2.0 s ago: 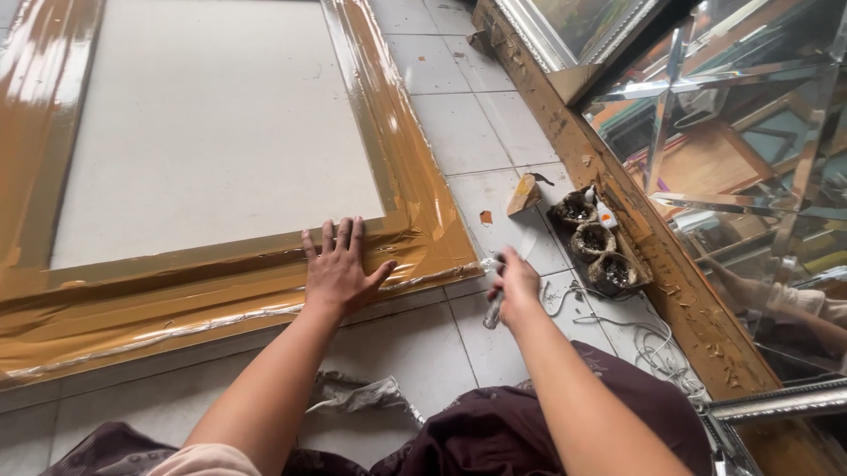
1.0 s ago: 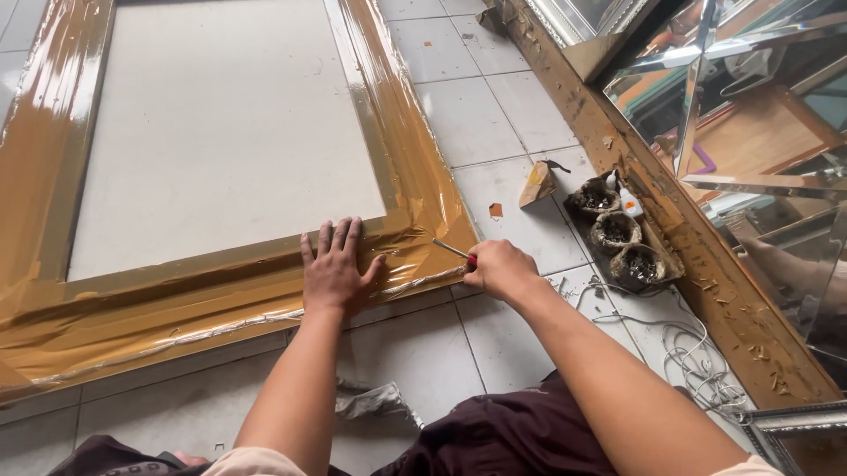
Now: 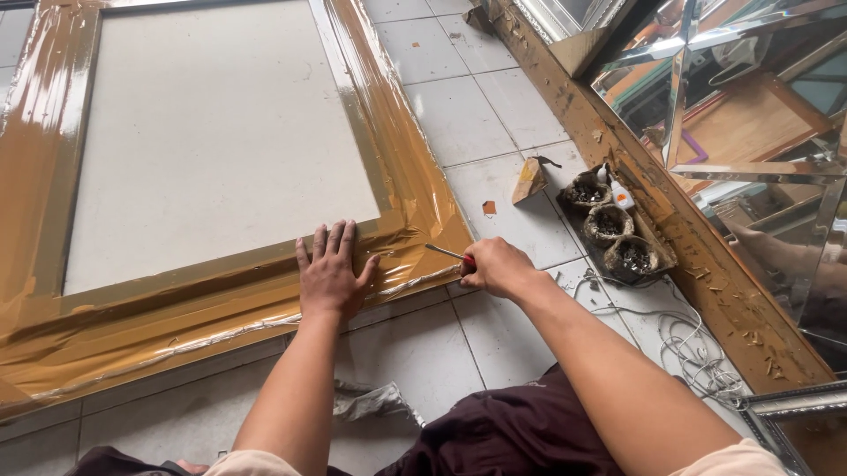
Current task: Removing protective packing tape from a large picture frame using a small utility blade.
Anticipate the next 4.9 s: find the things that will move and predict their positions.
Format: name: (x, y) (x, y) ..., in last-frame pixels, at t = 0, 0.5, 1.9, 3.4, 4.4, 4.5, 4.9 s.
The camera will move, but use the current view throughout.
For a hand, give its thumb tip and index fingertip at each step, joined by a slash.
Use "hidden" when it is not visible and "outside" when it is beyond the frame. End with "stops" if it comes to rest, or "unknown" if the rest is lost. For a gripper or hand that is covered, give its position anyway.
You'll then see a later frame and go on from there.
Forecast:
small red-handled blade tool: (466, 262) (464, 264) (459, 242) (495, 305) (482, 314) stops
right hand: (468, 284)/(468, 282) (460, 283)/(468, 281) (447, 256)/(462, 263) (482, 289)/(478, 300) (474, 296)/(466, 302) (473, 295)/(466, 301) (473, 286)/(461, 293)

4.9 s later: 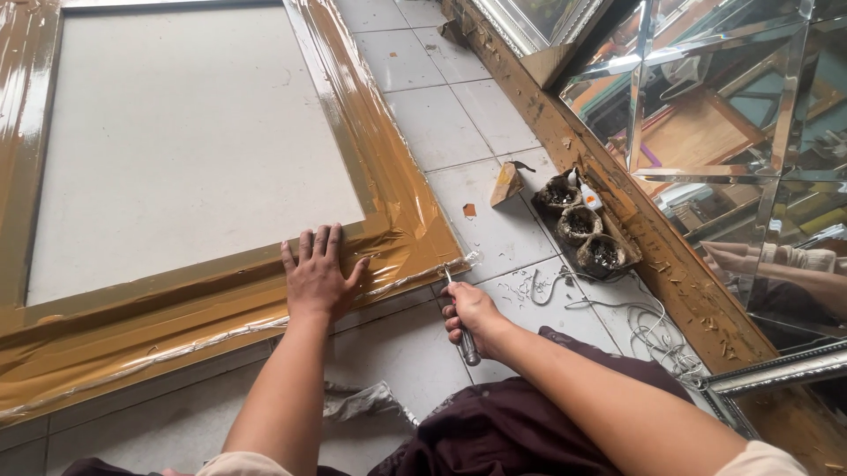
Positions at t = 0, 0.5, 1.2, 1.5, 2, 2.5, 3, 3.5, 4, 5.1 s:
small red-handled blade tool: (459, 313) (458, 312) (451, 316) (457, 304) (483, 246) (450, 259) (458, 258) (447, 259) stops
right hand: (454, 284)/(442, 292) (452, 285)/(445, 301) (448, 274)/(440, 302) (446, 280)/(449, 301) (455, 240)/(464, 242) (444, 266)/(453, 267) (454, 269)/(458, 273) (445, 268)/(450, 275) (448, 270)/(453, 274) (450, 270)/(458, 269)

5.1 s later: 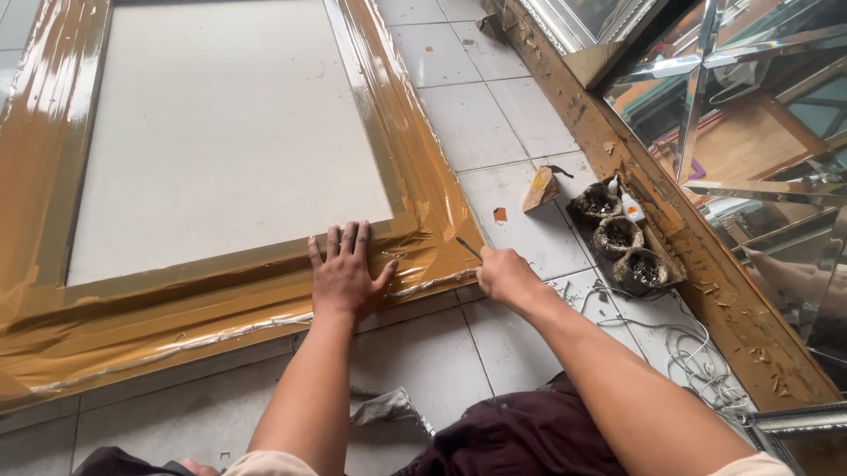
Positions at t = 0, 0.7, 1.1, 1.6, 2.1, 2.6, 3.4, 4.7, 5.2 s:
small red-handled blade tool: (480, 259) (484, 259) (561, 245) (604, 284) (583, 280) (546, 279) (558, 262) (499, 295) (506, 312)
right hand: (483, 273)/(490, 272) (483, 269)/(494, 267) (544, 271)/(550, 270) (576, 287)/(576, 287) (554, 273)/(552, 283) (532, 287)/(535, 302) (545, 269)/(544, 278) (488, 288)/(494, 304) (481, 281)/(497, 314)

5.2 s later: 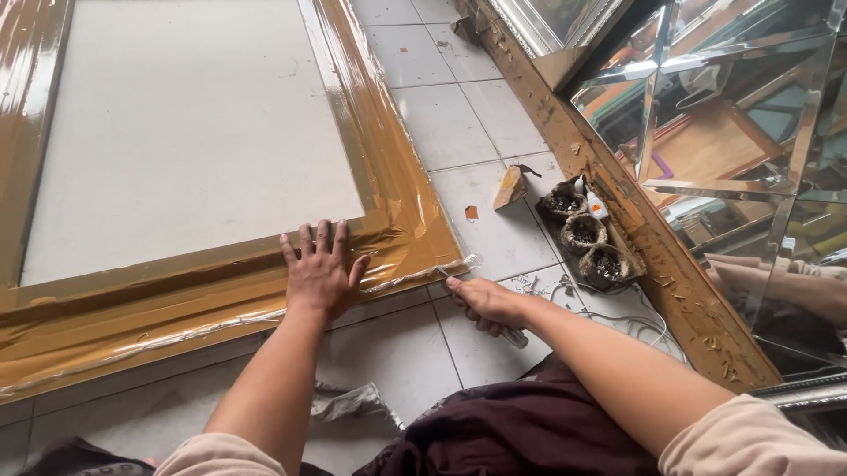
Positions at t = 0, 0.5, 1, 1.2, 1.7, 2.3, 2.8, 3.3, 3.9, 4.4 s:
small red-handled blade tool: (476, 304) (477, 303) (471, 273) (473, 250) (453, 255) (429, 232) (561, 264) (555, 263) (469, 265) (447, 288)
right hand: (451, 274)/(468, 306) (448, 270)/(472, 300) (451, 284)/(479, 290) (457, 257)/(479, 268) (442, 272)/(446, 270) (414, 234)/(424, 255) (538, 282)/(542, 280) (531, 282)/(543, 283) (461, 266)/(452, 260) (443, 287)/(439, 288)

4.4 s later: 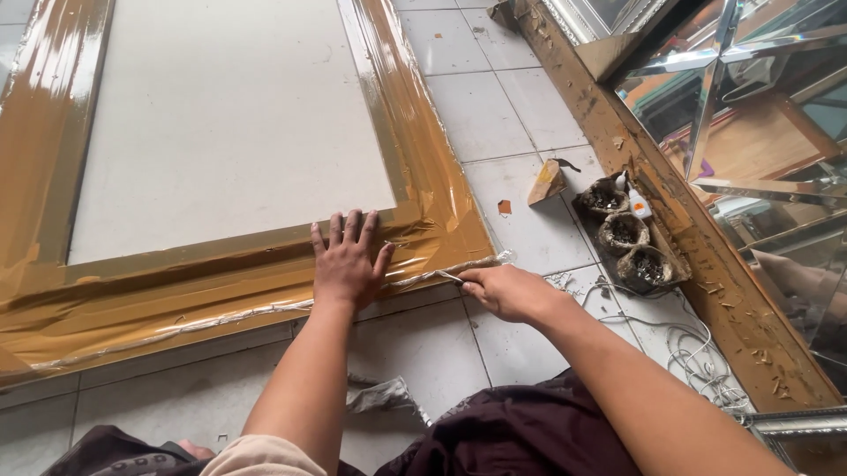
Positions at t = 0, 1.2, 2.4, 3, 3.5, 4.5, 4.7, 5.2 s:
small red-handled blade tool: (472, 284) (462, 293) (437, 262) (474, 216) (597, 273) (452, 299) (453, 303) (457, 318)
left hand: (392, 247)/(374, 215) (387, 240)/(372, 213) (387, 245)/(369, 216) (388, 242)/(371, 214) (388, 246)/(369, 217) (367, 299)/(346, 238) (361, 307)/(335, 222) (368, 305)/(335, 223)
right hand: (469, 283)/(464, 283) (452, 251)/(449, 289) (427, 277)/(436, 277) (451, 233)/(458, 240) (582, 291)/(586, 293) (449, 308)/(439, 286) (449, 310)/(439, 290) (450, 299)/(445, 326)

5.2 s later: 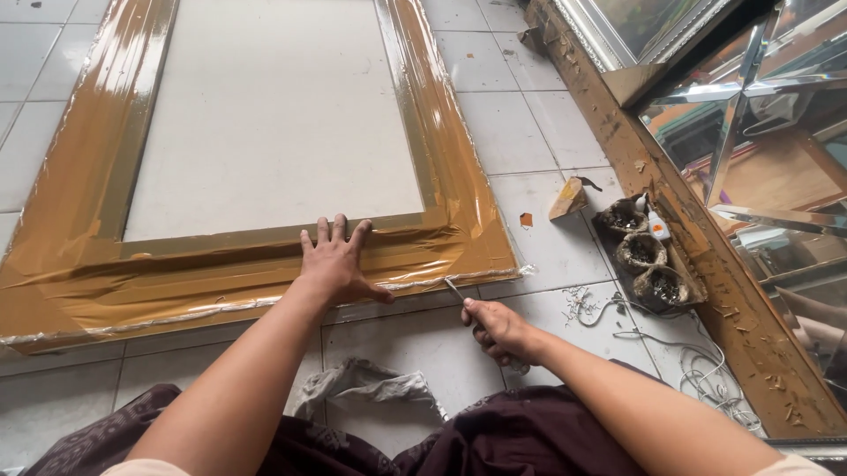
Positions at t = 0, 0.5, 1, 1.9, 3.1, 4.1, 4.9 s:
small red-handled blade tool: (479, 319) (483, 279) (457, 269) (447, 258) (457, 260) (569, 278) (533, 256)
left hand: (395, 301)/(367, 223) (394, 302)/(369, 225) (395, 304)/(367, 226) (394, 304)/(365, 226) (395, 304)/(366, 224) (330, 213)/(298, 215) (344, 230)/(311, 234)
right hand: (473, 300)/(467, 326) (493, 223)/(475, 275) (446, 274)/(451, 271) (441, 272)/(444, 271) (444, 281)/(452, 278) (535, 260)/(543, 287) (517, 249)/(514, 253)

